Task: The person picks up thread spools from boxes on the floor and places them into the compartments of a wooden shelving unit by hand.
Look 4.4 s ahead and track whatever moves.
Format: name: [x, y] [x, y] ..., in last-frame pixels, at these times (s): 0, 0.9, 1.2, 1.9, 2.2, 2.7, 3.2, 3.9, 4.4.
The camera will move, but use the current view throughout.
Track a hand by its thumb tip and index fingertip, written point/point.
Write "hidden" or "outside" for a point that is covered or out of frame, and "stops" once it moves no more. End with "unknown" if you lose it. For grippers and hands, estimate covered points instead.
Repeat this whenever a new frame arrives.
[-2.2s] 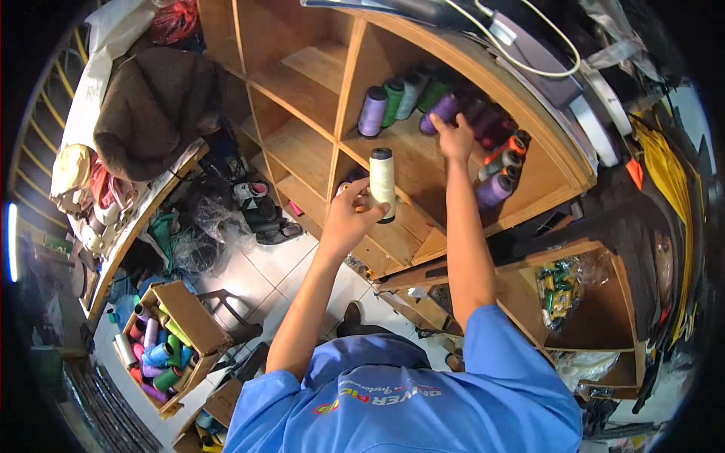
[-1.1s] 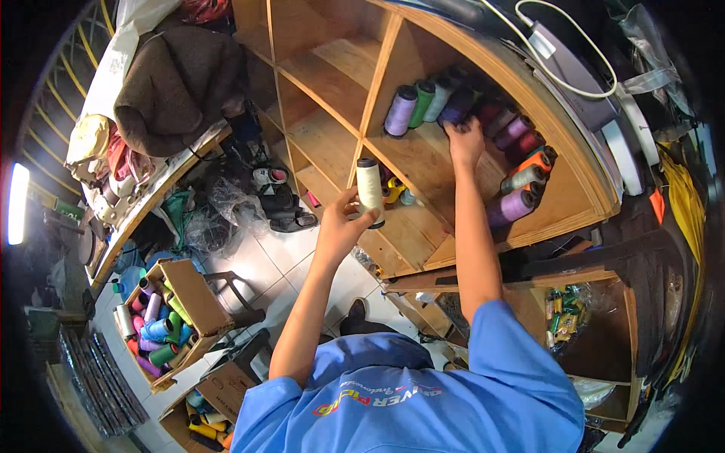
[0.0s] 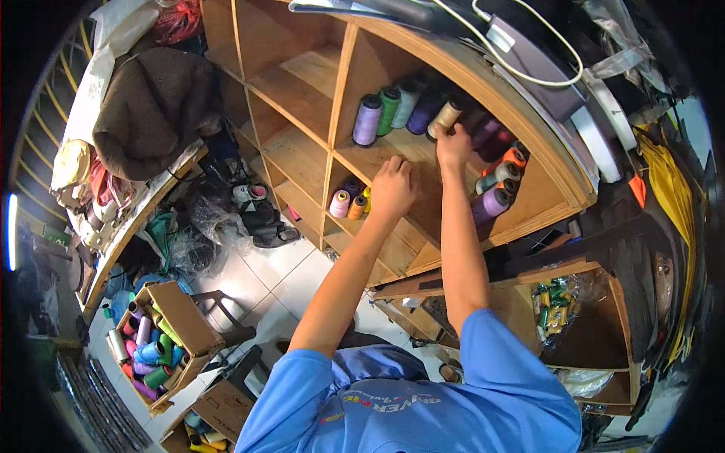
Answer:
cream thread spool: [445, 119] [443, 118] [441, 122] [434, 129] stops
off-white thread spool: hidden hidden hidden hidden hidden hidden hidden [204, 398] [209, 384]
left hand: [409, 174]/[407, 164] [410, 176]/[407, 165] [409, 177]/[407, 165] [333, 220]/[330, 223] [205, 309]/[212, 304] [201, 433]/[204, 434] [210, 432]/[213, 440] [206, 425]/[203, 423] [211, 428]/[210, 426]
right hand: [434, 121]/[450, 123] [432, 121]/[447, 124] [430, 127]/[445, 129] [414, 149]/[436, 136] [273, 264]/[270, 245] [222, 382]/[213, 374] [237, 370]/[230, 362] [209, 370]/[212, 368] [217, 354]/[220, 349]

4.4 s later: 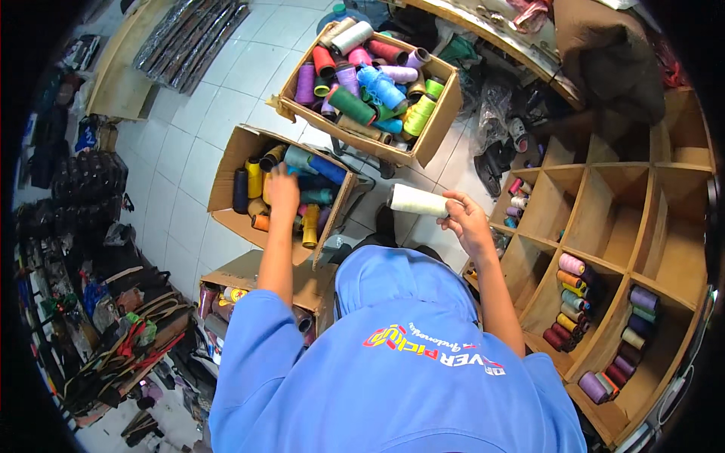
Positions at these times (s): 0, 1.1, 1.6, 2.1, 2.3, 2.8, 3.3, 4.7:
off-white thread spool: [419, 202] [616, 352] [632, 320] [632, 317] [635, 321] [637, 327] stops
navy thread spool: hidden [591, 320] [589, 324] [584, 314] [587, 316] [614, 327] [633, 310] [638, 318]
left hand: [290, 176]/[290, 174] [564, 322]/[572, 305] [564, 330]/[570, 313] [561, 320]/[566, 302] [563, 320]/[569, 303] [593, 328]/[612, 303] [585, 311]/[610, 281] [308, 197]/[307, 179]
right hand: [450, 199]/[444, 193] [631, 353]/[631, 356] [645, 317]/[645, 320] [645, 313]/[648, 321] [643, 322]/[645, 328] [601, 326]/[604, 320] [628, 303]/[627, 313] [484, 188]/[486, 176]

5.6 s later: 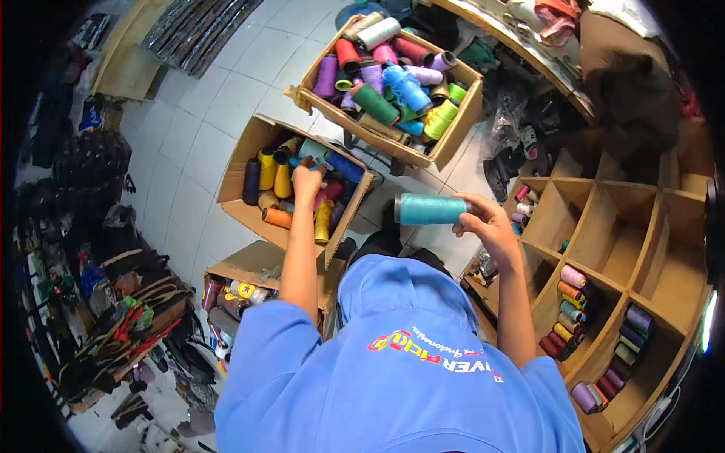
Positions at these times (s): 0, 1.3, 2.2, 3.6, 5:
teal thread spool: [431, 210] [581, 330] [619, 348] [632, 347] [611, 368]
royal blue thread spool: [344, 166] [597, 318] [602, 356] [619, 355] [566, 325]
left hand: [326, 157]/[316, 152] [600, 329]/[620, 328] [614, 342]/[633, 355] [628, 359]/[645, 327] [584, 331]/[590, 319]
right hand: [461, 214]/[454, 195] [578, 377]/[595, 377] [597, 385]/[612, 389] [612, 383]/[614, 360] [621, 366]/[626, 367]

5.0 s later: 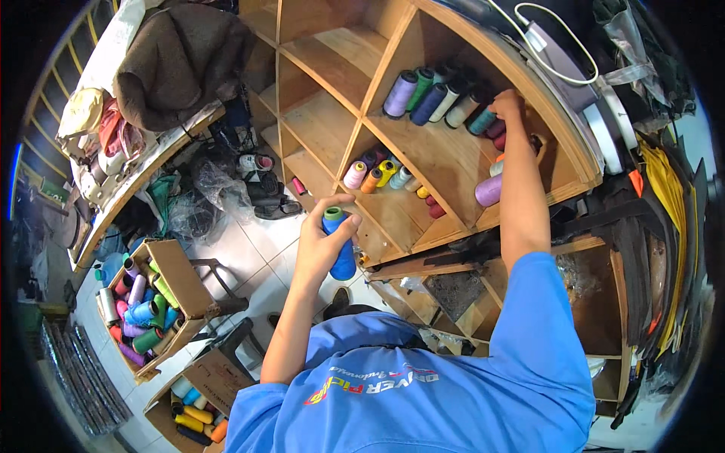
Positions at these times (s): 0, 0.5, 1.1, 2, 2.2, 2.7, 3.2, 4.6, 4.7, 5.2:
royal blue thread spool: [339, 243] [338, 241] [394, 213] [473, 119] [478, 120] [472, 122] stops
gold thread spool: hidden hidden hidden hidden hidden hidden [179, 405] [232, 324] [238, 315] [248, 294]
pale blue thread spool: [182, 387] [182, 387] [182, 387] [182, 387] [182, 387] [182, 387] [182, 387] [189, 383] [194, 379] [176, 403]
left hand: [355, 216]/[349, 198] [358, 214]/[350, 197] [425, 209]/[394, 136] [385, 207]/[348, 154] [373, 210]/[339, 159] [228, 285]/[223, 275] [188, 405]/[184, 409] [187, 392]/[175, 387] [194, 388]/[181, 382] [176, 407]/[166, 408]
right hand: [486, 104]/[492, 94] [485, 106]/[490, 93] [421, 196]/[416, 180] [481, 105]/[487, 105] [483, 102]/[490, 105] [340, 140]/[333, 130] [215, 293]/[213, 287] [215, 318]/[218, 313] [226, 307]/[229, 302] [243, 287]/[240, 274]

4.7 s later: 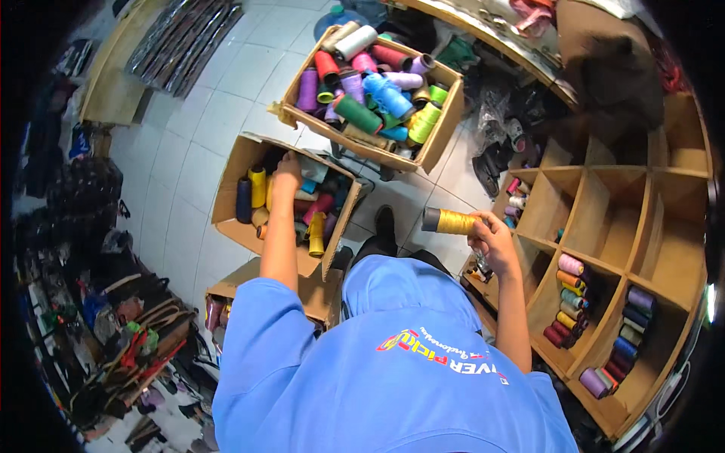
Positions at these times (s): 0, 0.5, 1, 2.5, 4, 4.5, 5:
gold thread spool: [452, 222] [487, 233] [568, 279] [626, 328] stops
pale blue thread spool: [312, 169] [292, 172] [509, 282] [550, 285] [621, 357] [621, 343] [622, 347]
left hand: [297, 171]/[292, 152] [282, 172]/[267, 156] [531, 246]/[554, 224] [552, 258]/[554, 268] [593, 312]/[590, 322] [581, 295]/[581, 300] [523, 230]/[526, 215]
right hand: [475, 219]/[469, 213] [514, 242]/[511, 226] [568, 311]/[589, 298] [631, 324]/[634, 327] [618, 346]/[618, 352] [617, 333]/[617, 347] [565, 284]/[577, 282]

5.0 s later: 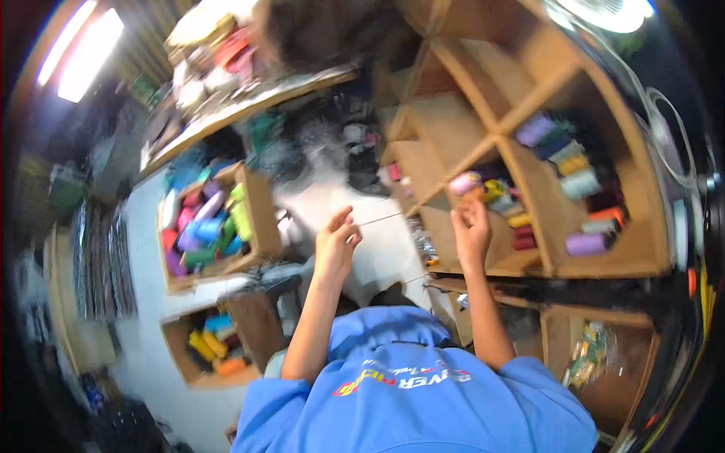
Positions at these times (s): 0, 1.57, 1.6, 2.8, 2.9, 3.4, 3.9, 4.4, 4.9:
yellow thread spool: [201, 345] [197, 333] [195, 333] [475, 276] [516, 261] [609, 201] [595, 197] [604, 203] [613, 195]
dark navy thread spool: [197, 359] [208, 363] [207, 363] [440, 268] [465, 259] [481, 246] [464, 239] [484, 242] [535, 230]
left hand: [351, 219]/[350, 205] [201, 336]/[192, 337] [200, 335]/[190, 338] [455, 277]/[469, 245] [481, 260]/[493, 228] [495, 242]/[500, 216] [477, 236]/[476, 212] [498, 240]/[497, 215] [548, 245]/[540, 166]
right hand: [455, 208]/[468, 193] [308, 274]/[300, 262] [305, 276]/[298, 264] [475, 273]/[492, 241] [518, 259]/[536, 234] [615, 187]/[637, 185] [601, 192]/[610, 180] [617, 184]/[630, 171] [542, 225]/[545, 216]

